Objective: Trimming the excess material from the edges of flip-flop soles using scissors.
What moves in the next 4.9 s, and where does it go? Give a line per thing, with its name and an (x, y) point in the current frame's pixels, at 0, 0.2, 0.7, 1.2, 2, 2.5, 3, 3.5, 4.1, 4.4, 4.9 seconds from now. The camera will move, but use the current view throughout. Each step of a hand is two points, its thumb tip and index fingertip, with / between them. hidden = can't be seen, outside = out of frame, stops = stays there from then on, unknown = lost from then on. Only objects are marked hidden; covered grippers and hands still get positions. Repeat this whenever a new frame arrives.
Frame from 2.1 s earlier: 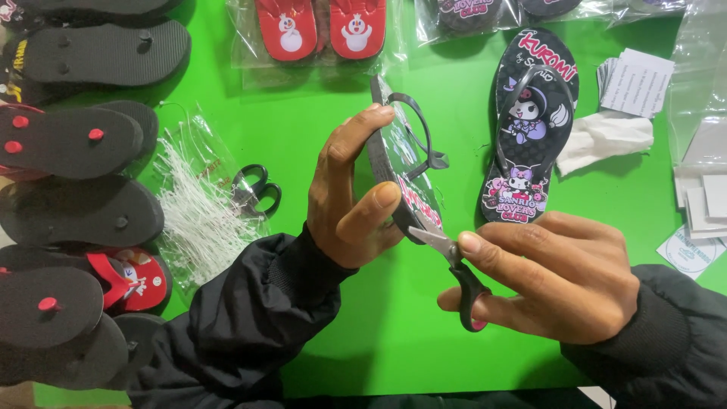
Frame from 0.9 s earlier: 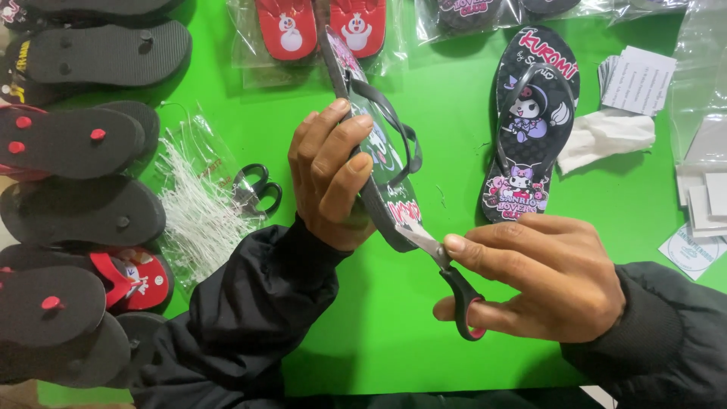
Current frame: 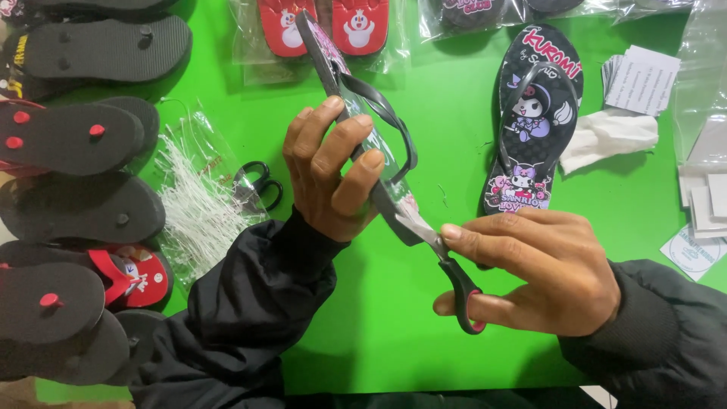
black Kuromi print flip-flop: (363, 142) (381, 146) (428, 163) (416, 139) (320, 89) (322, 92) (333, 100) (337, 103) (343, 105) stops
scissors with black and pink handles: (448, 266) (474, 240) (535, 207) (508, 242) (440, 225) stops
left hand: (370, 157)/(372, 160) (416, 154)/(412, 164) (428, 184)/(356, 104) (395, 169)/(404, 123) (340, 149)/(344, 80) (340, 147)/(359, 103) (351, 152)/(358, 104) (363, 159)/(360, 105) (378, 165)/(362, 103) (386, 174)/(362, 96) (391, 188)/(356, 89)
right hand: (438, 312)/(448, 235) (451, 286)/(476, 204) (495, 225)/(511, 182) (492, 235)/(502, 206) (430, 246)/(438, 208) (432, 245)/(436, 209) (435, 247)/(434, 209) (430, 250)/(434, 214) (431, 249)/(435, 210) (432, 251)/(437, 210) (433, 256)/(439, 209)

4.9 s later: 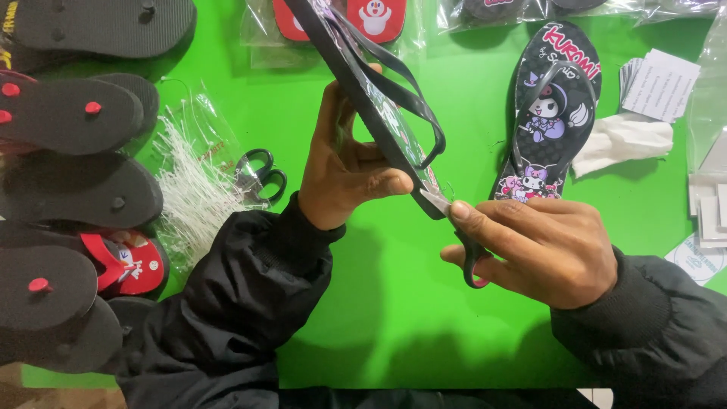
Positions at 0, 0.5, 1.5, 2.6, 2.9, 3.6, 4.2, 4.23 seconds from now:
black Kuromi print flip-flop: (366, 95) (370, 95) (378, 98) (383, 98) (387, 101) (395, 103) stops
left hand: (409, 184)/(376, 78) (416, 193)/(376, 97) (430, 199)/(380, 89) (438, 211)/(389, 93) (442, 217)/(395, 101) (446, 225)/(401, 102) (453, 236)/(412, 107) (453, 235)/(413, 108)

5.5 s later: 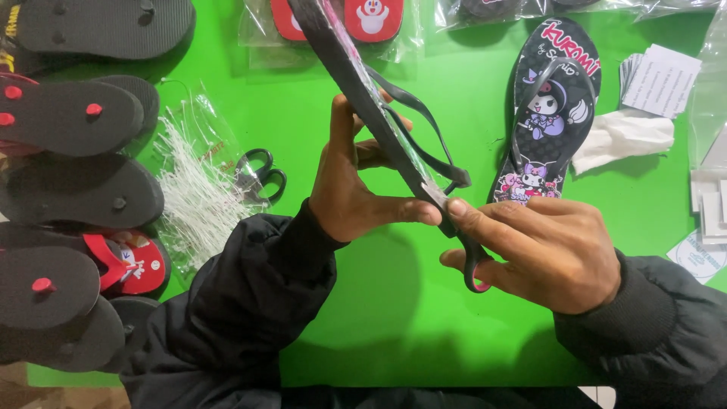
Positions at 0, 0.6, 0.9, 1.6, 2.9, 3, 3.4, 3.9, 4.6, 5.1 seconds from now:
black Kuromi print flip-flop: (373, 105) (378, 112) (389, 118) (393, 127) (358, 113) (354, 113) (337, 104) (356, 111) (378, 112) (393, 116)
left hand: (432, 219)/(383, 101) (439, 230)/(389, 110) (448, 234)/(399, 119) (449, 240)/(408, 119) (424, 213)/(386, 106) (421, 212)/(380, 104) (404, 207)/(356, 87) (415, 214)/(375, 92) (439, 227)/(393, 113) (450, 234)/(398, 122)

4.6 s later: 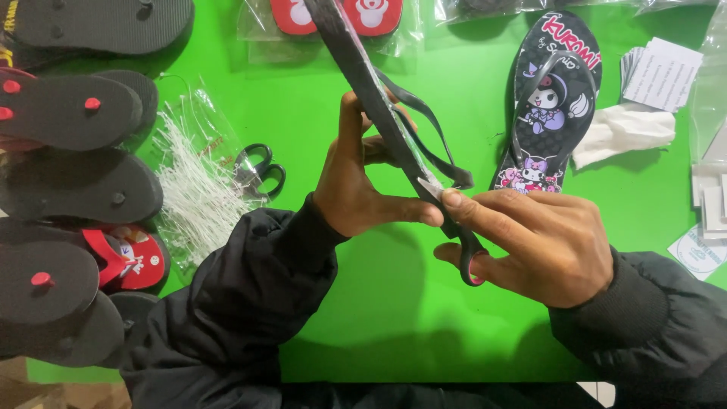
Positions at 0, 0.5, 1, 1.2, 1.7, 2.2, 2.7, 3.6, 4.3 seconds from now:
black Kuromi print flip-flop: (377, 105) (392, 108) (396, 117) (395, 117) (406, 126) (409, 122) (371, 115) (388, 124) (438, 202)
scissors with black and pink handles: (457, 223) (457, 224) (460, 229) (459, 229) (461, 231) (464, 225) (460, 230) (461, 240) (606, 137)
left hand: (438, 221)/(392, 106) (449, 227)/(397, 115) (449, 235)/(397, 124) (449, 235)/(396, 125) (455, 240)/(402, 132) (460, 230)/(409, 122) (404, 176)/(386, 71) (374, 158)/(427, 86) (397, 208)/(427, 245)
right hand: (438, 255)/(450, 199) (438, 250)/(454, 197) (445, 258)/(458, 201) (442, 253)/(456, 201) (443, 257)/(460, 203) (442, 251)/(461, 195) (440, 263)/(449, 203) (440, 274)/(450, 216) (542, 183)/(641, 84)

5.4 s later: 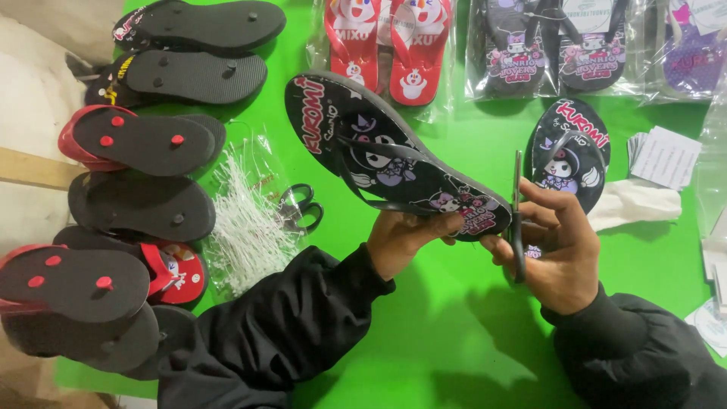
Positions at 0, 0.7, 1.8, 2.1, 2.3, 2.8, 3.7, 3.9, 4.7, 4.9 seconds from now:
black Kuromi print flip-flop: (392, 161) (397, 154) (405, 157) (409, 153) (414, 152) (409, 155) (429, 171) stops
scissors with black and pink handles: (517, 216) (500, 251) (496, 253) (502, 246) (501, 247) (493, 269) (480, 279) stops
left hand: (458, 221)/(461, 201) (440, 221)/(440, 205) (441, 218)/(448, 206) (441, 217)/(453, 221) (436, 219)/(449, 173) (420, 228)/(442, 182) (429, 233)/(456, 195) (433, 237)/(451, 201) (436, 239)/(453, 202) (438, 241)/(452, 202)
right hand: (490, 249)/(520, 195) (485, 284)/(495, 229) (485, 282)/(492, 232) (491, 264)/(499, 226) (492, 266)/(496, 228) (479, 285)/(489, 256) (484, 290)/(470, 265) stops

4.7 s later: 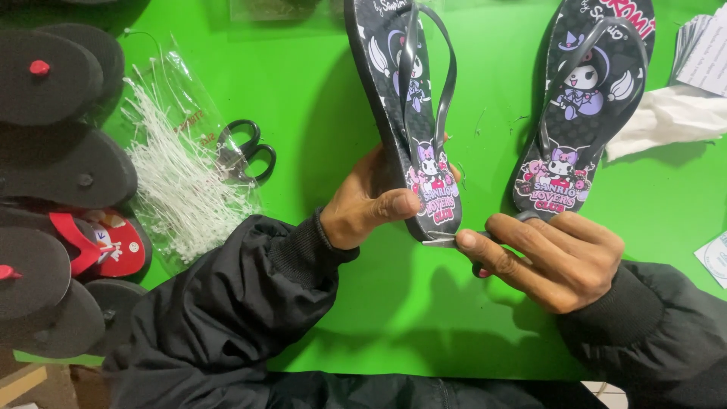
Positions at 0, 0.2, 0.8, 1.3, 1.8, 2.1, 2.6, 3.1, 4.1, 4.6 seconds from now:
black Kuromi print flip-flop: (409, 108) (409, 108) (402, 106) (392, 99) (378, 97) (372, 94) (366, 93) (366, 91) (372, 95) (389, 101)
left hand: (416, 203)/(440, 142) (419, 205)/(439, 141) (421, 207)/(434, 135) (424, 212)/(428, 136) (426, 207)/(417, 134) (428, 205)/(408, 126) (429, 209)/(402, 125) (424, 198)/(403, 121) (409, 191)/(411, 121) (407, 202)/(425, 133)
right hand: (480, 255)/(463, 229) (478, 254)/(460, 228) (475, 262)/(462, 229) (473, 256)/(463, 226) (468, 252)/(465, 224) (459, 255)/(463, 220) (458, 268)/(461, 222) (457, 253)/(461, 218) (455, 247)/(458, 217) (476, 255)/(463, 227)

